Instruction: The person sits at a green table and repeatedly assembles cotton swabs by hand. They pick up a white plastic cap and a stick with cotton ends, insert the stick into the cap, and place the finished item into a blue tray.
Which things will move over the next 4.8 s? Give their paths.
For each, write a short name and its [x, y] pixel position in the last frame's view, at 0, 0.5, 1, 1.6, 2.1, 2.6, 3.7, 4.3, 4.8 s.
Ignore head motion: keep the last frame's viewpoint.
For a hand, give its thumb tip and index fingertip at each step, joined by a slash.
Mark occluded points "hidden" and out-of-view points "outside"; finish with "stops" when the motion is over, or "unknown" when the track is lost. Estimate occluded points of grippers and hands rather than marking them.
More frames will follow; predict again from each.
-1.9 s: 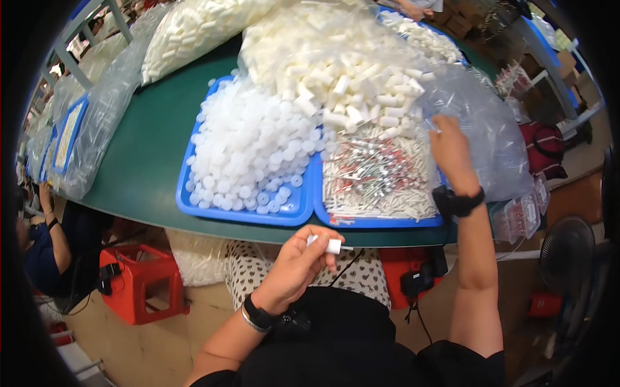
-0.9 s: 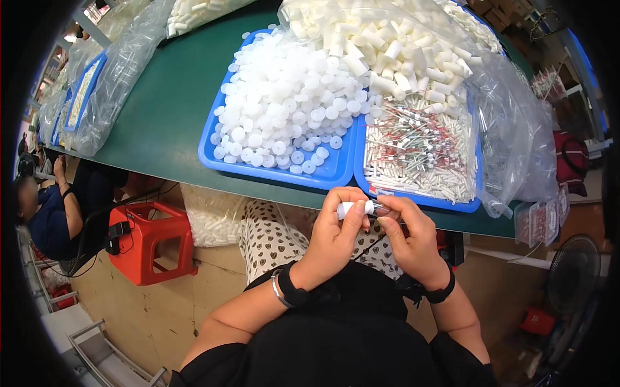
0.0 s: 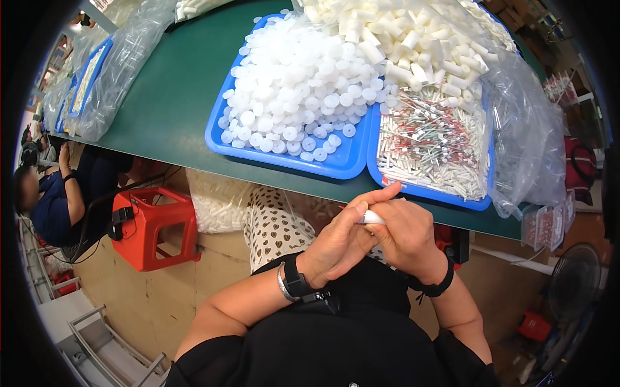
white foam cylinder with stem and cap: [371, 218] [368, 213] [359, 209] [352, 218] hidden hidden hidden hidden hidden
thin white stick with wires: hidden hidden hidden hidden hidden hidden [431, 184] [391, 200] [389, 195]
left hand: [364, 200]/[393, 189] [352, 192]/[382, 183] [336, 193]/[371, 183] [338, 202]/[370, 199] [318, 205]/[337, 221] [348, 147]/[348, 130] [373, 186]/[388, 183] [372, 188]/[384, 183] [372, 190]/[389, 186]
right hand: [371, 223]/[375, 207] [365, 222]/[370, 202] [355, 214]/[358, 203] [348, 223]/[349, 218] [355, 229]/[361, 213] [446, 163]/[444, 153] [424, 188]/[420, 178] [399, 207]/[403, 200] [391, 200]/[388, 199]

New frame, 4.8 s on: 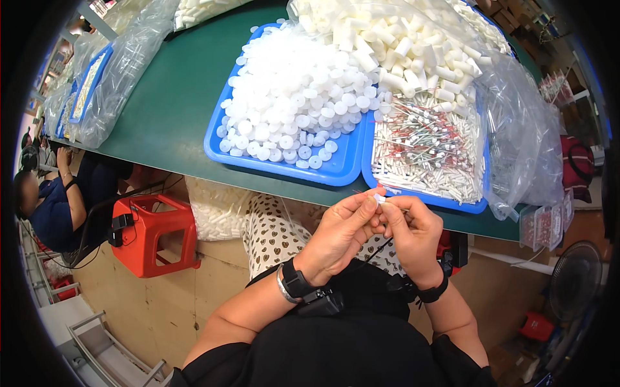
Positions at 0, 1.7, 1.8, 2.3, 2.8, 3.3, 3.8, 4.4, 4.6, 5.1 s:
translucent white disc cap: [377, 198] [356, 173] [355, 173] [350, 171] [374, 183] [360, 174] [359, 176] [384, 189] [385, 194] [387, 201]
thin white stick with wires: [384, 200] [380, 187] [379, 186] [376, 185] [384, 189] [377, 189] [376, 192] [399, 210] [397, 214] [394, 217]
white foam cylinder: hidden hidden hidden hidden hidden hidden [465, 104] [400, 196] [398, 202] [394, 212]
left hand: [367, 196]/[385, 192] [345, 169]/[358, 166] [343, 169]/[355, 166] [339, 169]/[350, 165] [366, 184]/[377, 169] [352, 169]/[364, 166] [348, 170]/[363, 169] [368, 182]/[386, 181] [373, 190]/[386, 187] [384, 208]/[392, 190]
right hand: [387, 206]/[383, 205] [410, 204]/[414, 199] [407, 202]/[413, 198] [405, 198]/[411, 195] [394, 188]/[389, 200] [455, 108]/[450, 107] [463, 111]/[469, 104] [407, 212]/[411, 199] [398, 216]/[402, 206] [403, 213]/[406, 207]

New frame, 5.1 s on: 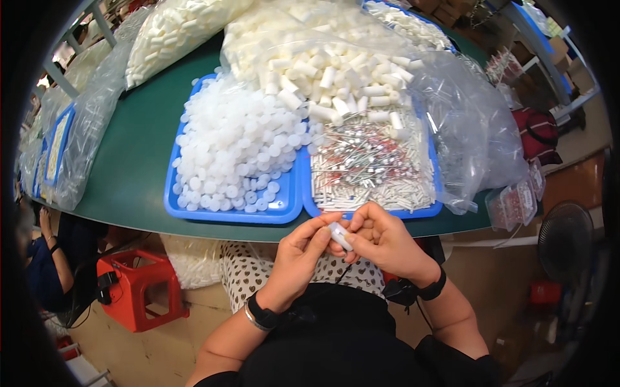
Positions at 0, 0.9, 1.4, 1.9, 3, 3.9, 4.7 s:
translucent white disc cap: [333, 227] [307, 229] [313, 239] [326, 239] [310, 240] hidden hidden
white foam cylinder: [341, 236] [329, 233] [329, 237] [340, 237] [321, 247] [301, 261] hidden
clear plastic tube: hidden [375, 222] [353, 236] hidden hidden hidden hidden
left hand: [331, 234]/[337, 215] [320, 221]/[335, 224] [335, 242]/[336, 223] [326, 230]/[348, 208] [297, 231]/[331, 219] [289, 246]/[311, 248] [280, 199]/[278, 183]
right hand: [349, 236]/[352, 229] [394, 221]/[391, 206] [350, 248]/[349, 233] [335, 244]/[337, 228] [316, 253]/[318, 240] [300, 271]/[307, 256] [469, 364]/[476, 346]

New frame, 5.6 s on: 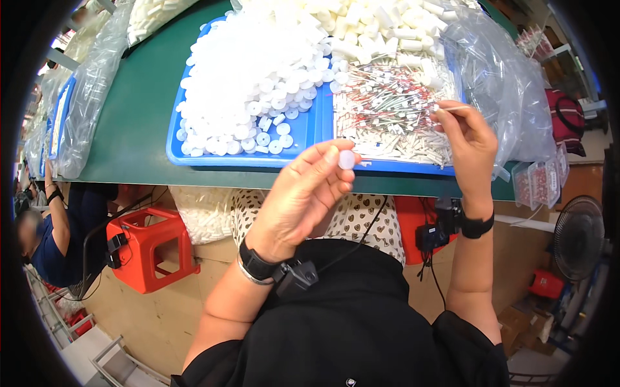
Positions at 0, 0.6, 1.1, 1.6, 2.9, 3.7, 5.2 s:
translucent white disc cap: [346, 160] [367, 176] [373, 182] [365, 176] [332, 145] [359, 158] [365, 196]
thin white stick with wires: [449, 108] [418, 168] [401, 184] [373, 178] [359, 154] [369, 161] hidden
left hand: [331, 151]/[348, 144] [351, 166]/[371, 163] [362, 175]/[376, 167] [357, 176]/[375, 171] [321, 143]/[336, 136] [351, 161]/[361, 143] [366, 199]/[368, 185]
right hand: [443, 115]/[442, 107] [415, 172]/[407, 163] [392, 186]/[391, 179] [384, 184]/[384, 178] [386, 166]/[391, 158] [377, 159]/[366, 163] [385, 186]/[370, 188]

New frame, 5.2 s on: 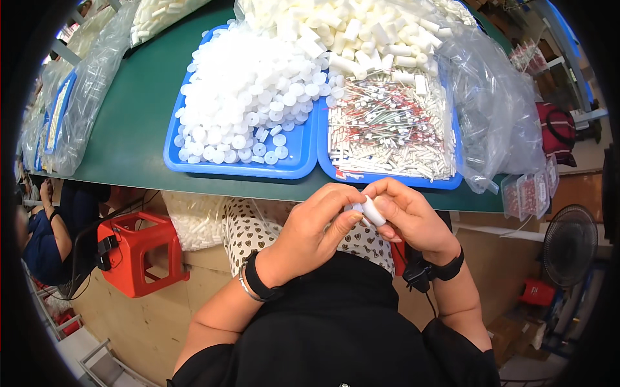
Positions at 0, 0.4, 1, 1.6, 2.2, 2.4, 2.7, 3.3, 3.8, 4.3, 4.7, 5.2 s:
translucent white disc cap: [356, 208] [353, 210] [345, 201] [332, 203] [326, 197] [320, 199] [324, 204] [335, 202] [330, 204] [326, 205] [322, 206] hidden
thin white stick with wires: hidden [361, 230] [356, 214] [362, 209] [369, 203] hidden hidden hidden hidden hidden hidden hidden
white foam cylinder: [373, 212] [368, 221] [361, 216] [345, 210] [350, 200] [342, 198] [342, 204] [351, 206] [338, 214] [339, 214] [327, 210] [311, 220]
left hand: [358, 210]/[360, 197] [351, 210]/[358, 204] [357, 213]/[358, 188] [360, 217]/[361, 192] [340, 189]/[352, 188] [338, 194]/[345, 187] [349, 211]/[352, 193] [331, 190]/[355, 171] [324, 198]/[345, 182] [313, 194]/[342, 175] [306, 190]/[340, 179] [293, 206]/[323, 216]
right hand: [376, 198]/[362, 200] [369, 212]/[357, 209] [373, 215]/[372, 202] [479, 135]/[478, 126] [380, 215]/[379, 195] [369, 213]/[368, 192] [361, 219]/[362, 200] [342, 214]/[348, 195] [331, 214]/[335, 199] [330, 219]/[333, 205] [330, 217]/[323, 219] [308, 232]/[312, 211]

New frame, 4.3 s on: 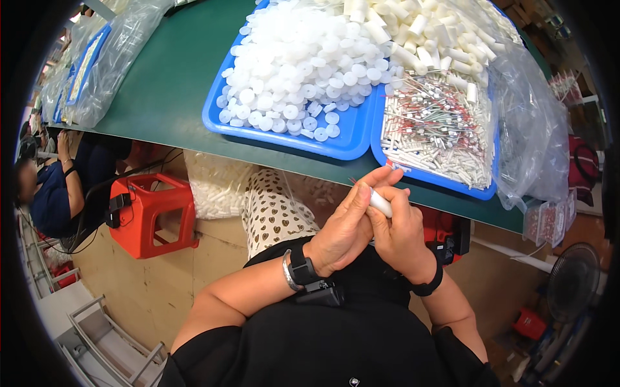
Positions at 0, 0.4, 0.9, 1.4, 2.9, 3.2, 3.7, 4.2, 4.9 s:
white foam cylinder: [381, 203] [369, 198] [346, 206] hidden hidden hidden hidden hidden hidden
thin white stick with wires: hidden hidden hidden hidden [454, 164] [447, 165] [446, 166] [441, 164] [407, 174]
left hand: [360, 179]/[388, 165] [353, 173]/[386, 169] [330, 189]/[356, 204] [352, 152]/[352, 140] [389, 150]/[406, 147] [386, 152]/[404, 150] [389, 158]/[403, 157] [386, 156]/[403, 155] [389, 165]/[395, 151]
right hand: [370, 207]/[376, 194] [371, 205]/[361, 206] [342, 217]/[351, 196] [431, 131]/[428, 122] [450, 168]/[449, 156] [440, 170]/[436, 159] [435, 172]/[434, 160] [431, 171]/[430, 157] [410, 186]/[408, 179]

